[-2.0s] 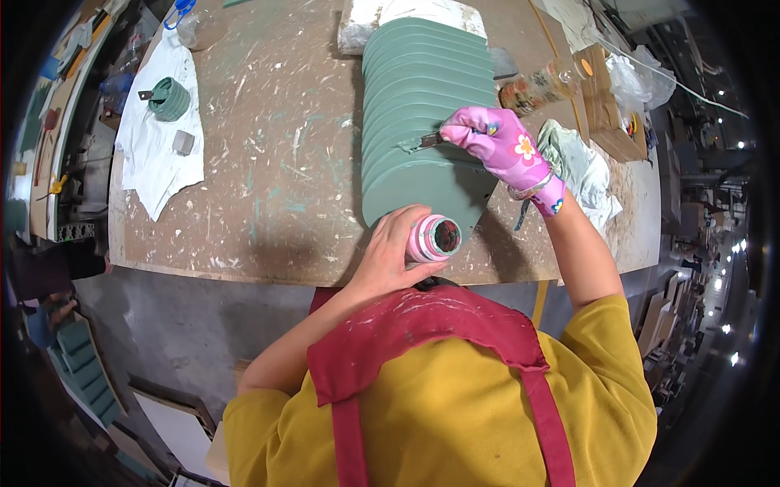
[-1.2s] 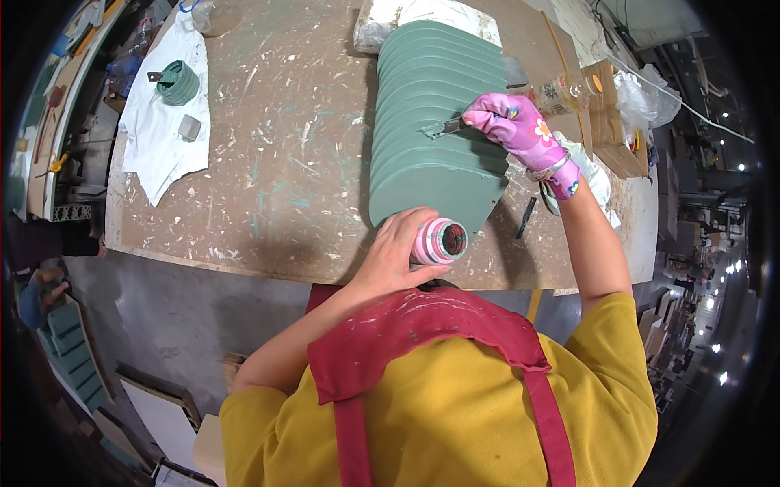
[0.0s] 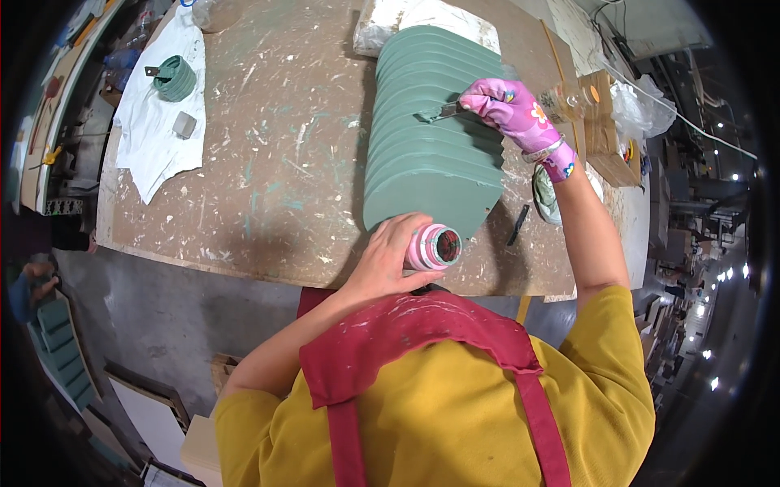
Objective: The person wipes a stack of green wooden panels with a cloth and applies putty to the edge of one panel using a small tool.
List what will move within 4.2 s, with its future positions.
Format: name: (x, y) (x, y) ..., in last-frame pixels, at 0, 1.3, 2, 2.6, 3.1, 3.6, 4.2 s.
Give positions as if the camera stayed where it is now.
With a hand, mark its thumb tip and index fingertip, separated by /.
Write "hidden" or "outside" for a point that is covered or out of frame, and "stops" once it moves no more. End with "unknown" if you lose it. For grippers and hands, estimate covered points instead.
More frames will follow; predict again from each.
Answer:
small pink-and-white striped putty jar: (434, 247) (439, 247) (439, 248) (440, 247) (433, 244) (379, 234) (392, 242)
small metal putty blade with green-coated tip: (439, 113) (407, 108) (377, 126) (361, 140) (330, 105) (538, 141) (528, 164)
left hand: (436, 277)/(427, 218) (438, 276)/(430, 219) (443, 277)/(429, 220) (444, 276)/(429, 220) (439, 273)/(421, 215) (388, 261)/(372, 206) (405, 269)/(385, 215)
right hand: (464, 101)/(466, 112) (415, 91)/(410, 87) (377, 109)/(378, 102) (358, 125)/(354, 116) (359, 95)/(356, 90) (544, 163)/(531, 153) (534, 190)/(525, 181)

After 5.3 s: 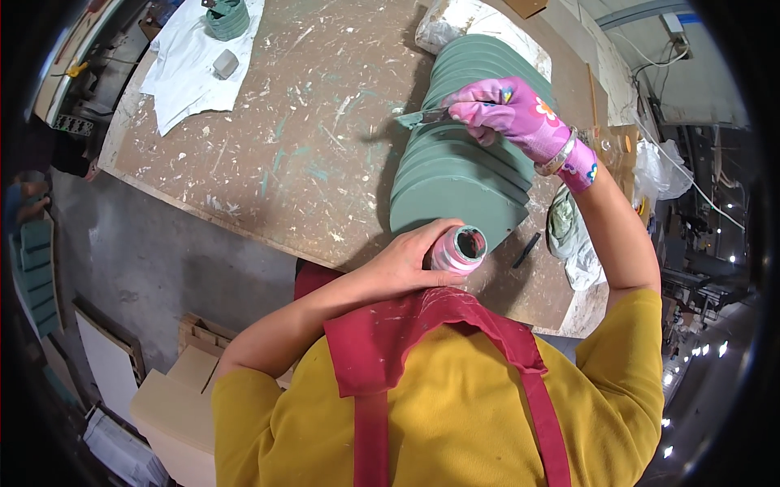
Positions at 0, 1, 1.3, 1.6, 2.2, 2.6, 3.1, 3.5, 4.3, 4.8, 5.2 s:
small pink-and-white striped putty jar: (459, 250) (462, 250) (462, 250) (462, 250) (463, 250) (462, 250) (478, 257) (475, 255) stops
small metal putty blade with green-coated tip: (423, 117) (411, 127) (417, 132) (423, 130) (438, 134) (432, 140) (482, 100) (434, 120) (440, 113) (472, 102) (456, 98)
right hand: (458, 105)/(456, 112) (432, 107)/(420, 101) (438, 115)/(430, 109) (446, 117)/(439, 110) (464, 122)/(459, 115) (458, 127)/(452, 119) (507, 96)/(505, 94) (460, 112)/(454, 103) (460, 110)/(456, 100) (504, 94)/(492, 86) (489, 85)/(485, 90)

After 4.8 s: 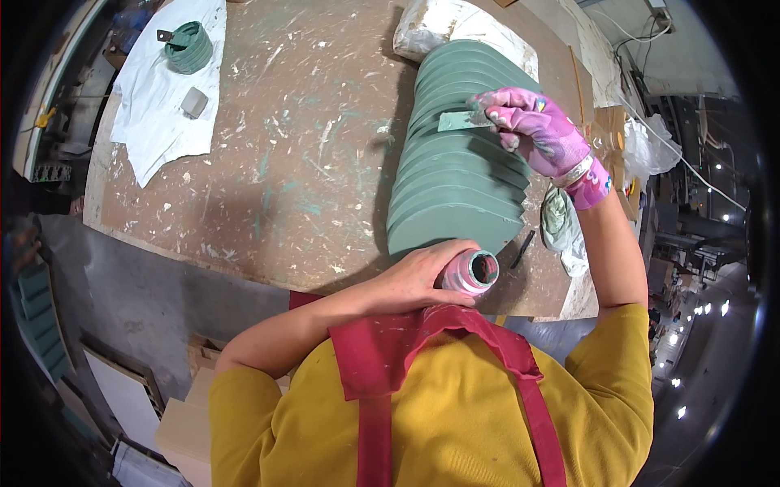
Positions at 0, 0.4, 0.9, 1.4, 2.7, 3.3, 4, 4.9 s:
small metal putty blade with green-coated tip: (462, 119) (445, 119) (423, 128) (410, 148) (415, 146) (412, 149) (415, 139) (503, 54)
right hand: (495, 109)/(481, 100) (480, 103)/(475, 107) (463, 116)/(450, 108) (439, 131)/(423, 121) (455, 132)/(434, 121) (446, 133)/(429, 123) (451, 132)/(432, 120) (534, 55)/(527, 48)

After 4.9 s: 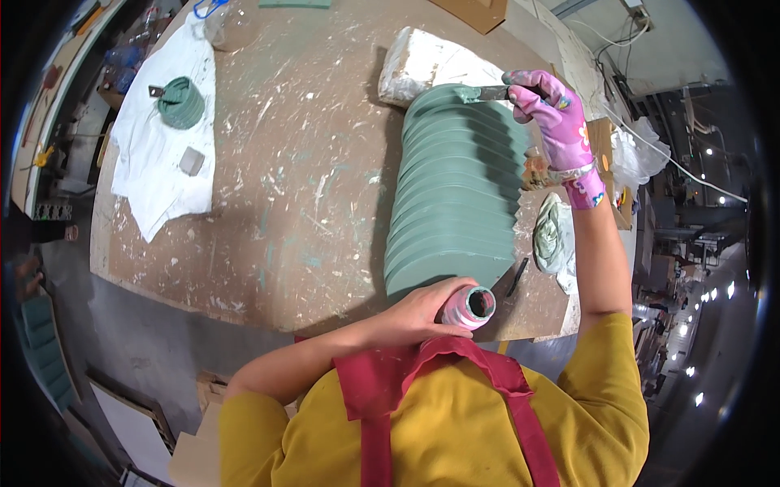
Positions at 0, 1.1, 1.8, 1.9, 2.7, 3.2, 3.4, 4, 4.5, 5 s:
small metal putty blade with green-coated tip: (484, 94) (478, 134) (510, 140) (510, 159) (485, 178) (507, 172) (506, 181) (495, 177) (481, 171) (477, 172)
left hand: (471, 336)/(479, 286) (460, 339)/(469, 290) (456, 340)/(464, 290) stops
right hand: (514, 91)/(507, 84) (505, 133)/(502, 124) (531, 147)/(528, 146) (532, 168)/(530, 166) (513, 187)/(508, 185) (538, 188)/(531, 173) (537, 192)/(531, 179) (525, 183)/(518, 167) (508, 170)/(502, 164) (504, 173)/(498, 169)

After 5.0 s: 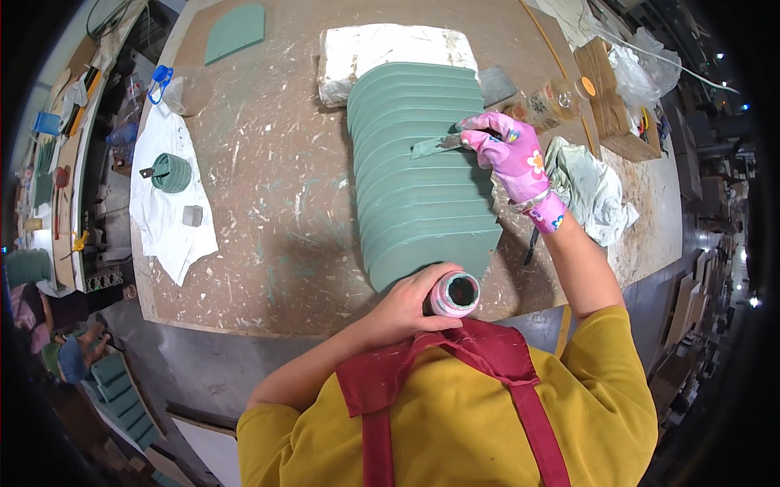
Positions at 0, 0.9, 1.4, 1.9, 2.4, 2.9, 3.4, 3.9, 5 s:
small metal putty blade with green-coated tip: (436, 145) (459, 123) (467, 112) (472, 104) (468, 109) (486, 110) (497, 102) (489, 114) (471, 100)
right hand: (465, 137)/(461, 134) (492, 121)/(488, 115) (498, 109)/(495, 107) (500, 106)/(498, 105) (500, 110)/(497, 108) (513, 114)/(509, 115) (520, 118)/(519, 114) (524, 122)/(520, 117) (497, 82)/(491, 76)

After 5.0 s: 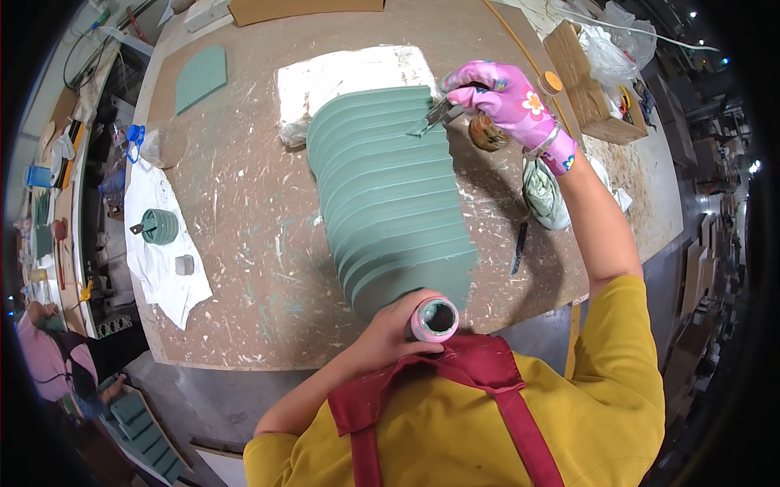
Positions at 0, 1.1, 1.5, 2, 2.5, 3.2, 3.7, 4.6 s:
small metal putty blade with green-coated tip: (430, 119) (393, 116) (401, 111) (415, 106) (390, 111) (384, 114) (387, 96) (400, 82)
right hand: (453, 95)/(448, 89) (406, 93)/(403, 90) (416, 86)/(412, 82) (430, 76)/(429, 75) (403, 83)/(401, 80) (400, 86)/(397, 82) (407, 71)/(403, 65) (419, 62)/(416, 58)

